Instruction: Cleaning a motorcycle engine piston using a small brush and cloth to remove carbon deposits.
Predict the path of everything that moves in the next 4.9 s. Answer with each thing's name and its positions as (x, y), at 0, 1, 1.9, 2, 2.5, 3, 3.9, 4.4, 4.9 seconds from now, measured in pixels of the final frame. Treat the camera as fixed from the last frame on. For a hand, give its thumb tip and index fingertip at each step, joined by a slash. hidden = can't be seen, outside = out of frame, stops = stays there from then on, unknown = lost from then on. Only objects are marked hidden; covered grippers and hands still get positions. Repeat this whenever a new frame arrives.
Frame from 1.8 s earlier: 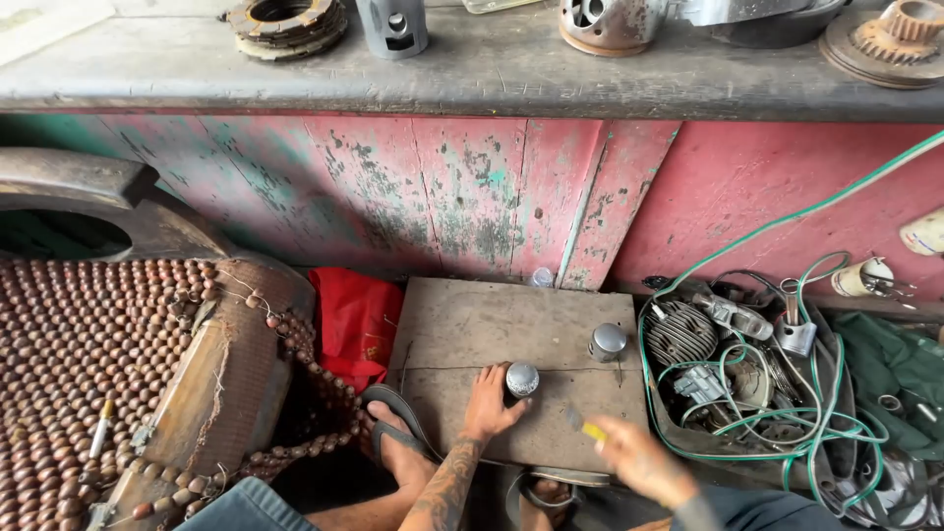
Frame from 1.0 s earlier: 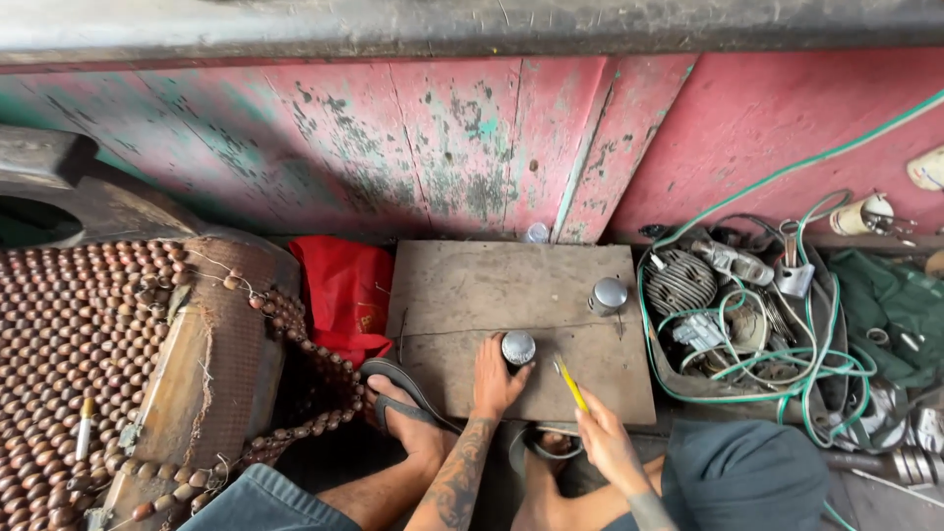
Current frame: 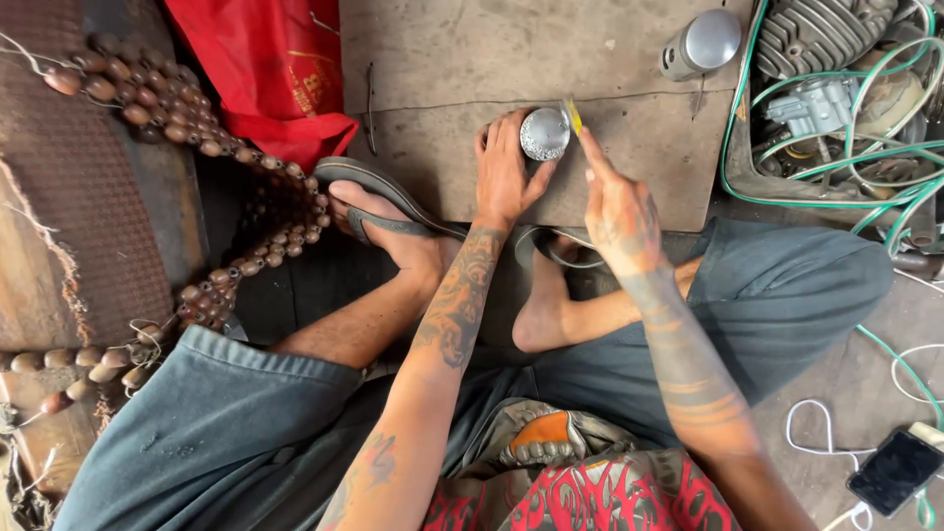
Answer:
small yellow-handled wire brush: (578, 127) (572, 126) (565, 137) (567, 133) (566, 127) (567, 138) (574, 148) (569, 126) (580, 153)
right hand: (596, 180)/(576, 134) (584, 179)/(572, 131) (586, 189)/(569, 143) (584, 180)/(569, 135) (579, 185)/(566, 135) (585, 191)/(571, 145) (585, 201)/(572, 155) (583, 176)/(571, 132) (596, 205)/(581, 161)

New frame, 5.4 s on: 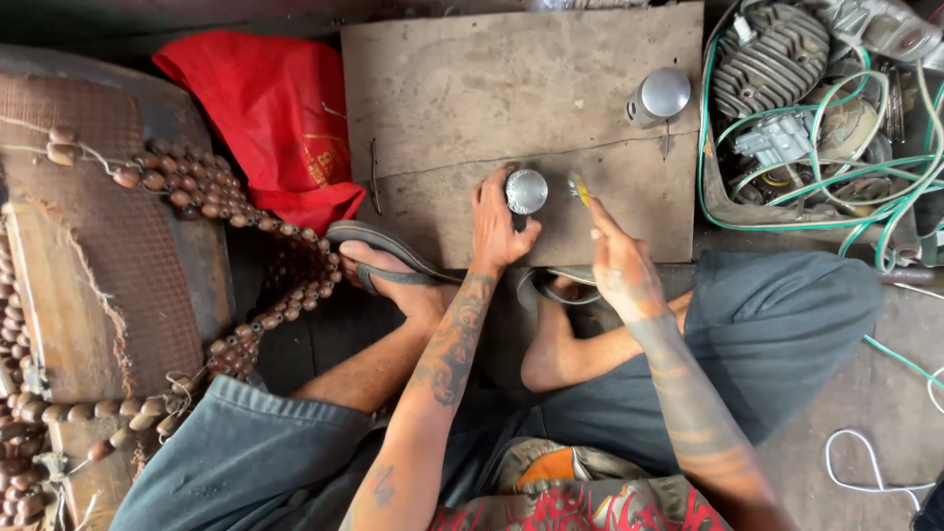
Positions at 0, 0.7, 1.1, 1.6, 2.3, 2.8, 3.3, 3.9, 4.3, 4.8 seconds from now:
small yellow-handled wire brush: (584, 196) (548, 177) (548, 186) (545, 180) (541, 177) (542, 206) (530, 171) (541, 194) (541, 179) (548, 198)
left hand: (536, 225)/(512, 168) (541, 218)/(515, 166) (545, 209)/(512, 166) (535, 209)/(505, 166) (536, 204)/(504, 159) (540, 210)/(511, 159) (534, 207)/(508, 154) stops
right hand: (600, 241)/(586, 199) (570, 219)/(548, 181) (573, 236)/(552, 196) (558, 217)/(545, 177) (556, 209)/(545, 176) (565, 247)/(548, 217) (549, 209)/(536, 176) (571, 239)/(549, 197) (564, 224)/(542, 185) (573, 249)/(554, 203)

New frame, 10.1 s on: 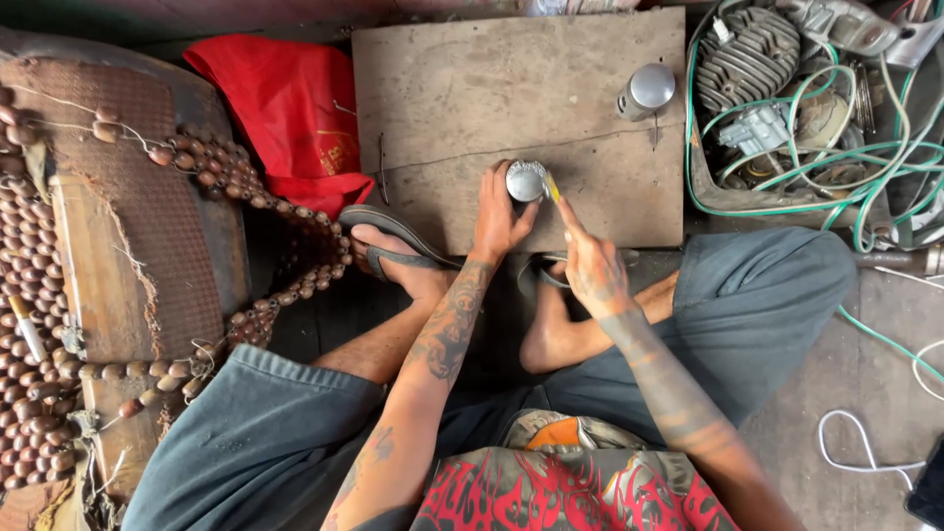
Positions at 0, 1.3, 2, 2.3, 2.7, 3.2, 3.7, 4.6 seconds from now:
small yellow-handled wire brush: (553, 190) (550, 185) (551, 201) (545, 191) (538, 202) (516, 181) (522, 204) (541, 175)
right hand: (570, 238)/(556, 196) (570, 234)/(553, 194) (571, 247)/(552, 209) (567, 239)/(550, 196) (558, 247)/(537, 210) (538, 225)/(518, 189) (546, 252)/(526, 216) (563, 224)/(543, 186)

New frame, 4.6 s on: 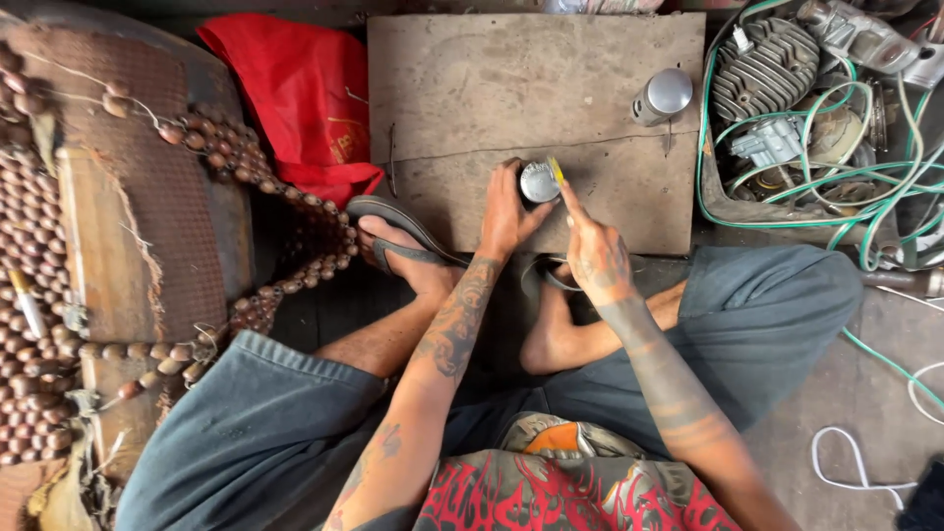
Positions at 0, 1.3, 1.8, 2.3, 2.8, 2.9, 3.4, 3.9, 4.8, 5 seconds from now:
silver piston with pitted crown: (538, 183) (540, 183) (534, 178) (536, 181) (536, 178) (535, 178) (536, 177) (535, 176) (535, 169) (531, 163)
left hand: (556, 208)/(524, 163) (552, 208)/(522, 164) (550, 204)/(519, 159) (552, 204)/(522, 162) (551, 200)/(521, 158) (551, 200)/(521, 158) (550, 200)/(521, 156) (550, 200)/(521, 155) (549, 196)/(524, 146) (549, 189)/(522, 140)
right hand: (576, 224)/(559, 185) (566, 229)/(552, 191) (566, 229)/(551, 188) (569, 235)/(556, 194) (574, 225)/(561, 184) (573, 224)/(558, 183) (580, 218)/(566, 179) (583, 220)/(564, 180) (577, 203)/(559, 165) (578, 227)/(559, 186)

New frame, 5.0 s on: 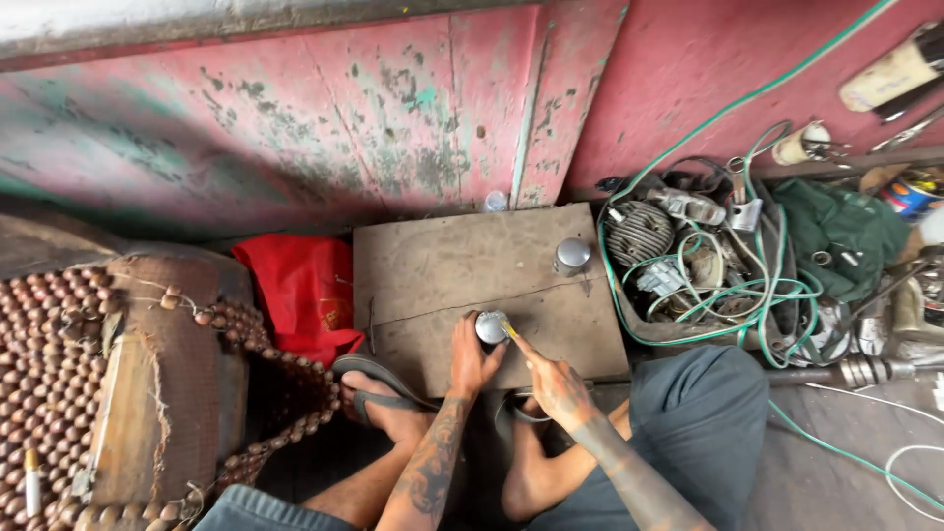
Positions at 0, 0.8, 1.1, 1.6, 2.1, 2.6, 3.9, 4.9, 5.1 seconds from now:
silver piston with pitted crown: (491, 327) (492, 328) (493, 328) (480, 314) (512, 331) (526, 369) (563, 494) (548, 482) (557, 492)
small yellow-handled wire brush: (512, 333) (507, 318) (505, 310) (599, 329) (599, 326) (608, 324) (612, 308) (721, 350) (713, 399)
left hand: (510, 345)/(481, 312) (509, 345)/(479, 311) (511, 346)/(482, 311) (511, 331)/(479, 295) (493, 319)/(493, 283) (480, 331)/(529, 315) (488, 492)/(594, 428) (527, 492)/(575, 436) (520, 502)/(583, 442)
right hand: (535, 366)/(513, 337) (528, 349)/(509, 322) (527, 342)/(509, 315) (603, 349)/(598, 343) (600, 347)/(594, 339) (608, 342)/(606, 333) (628, 339)/(603, 335) (746, 334)/(713, 349) (704, 361)/(713, 368)

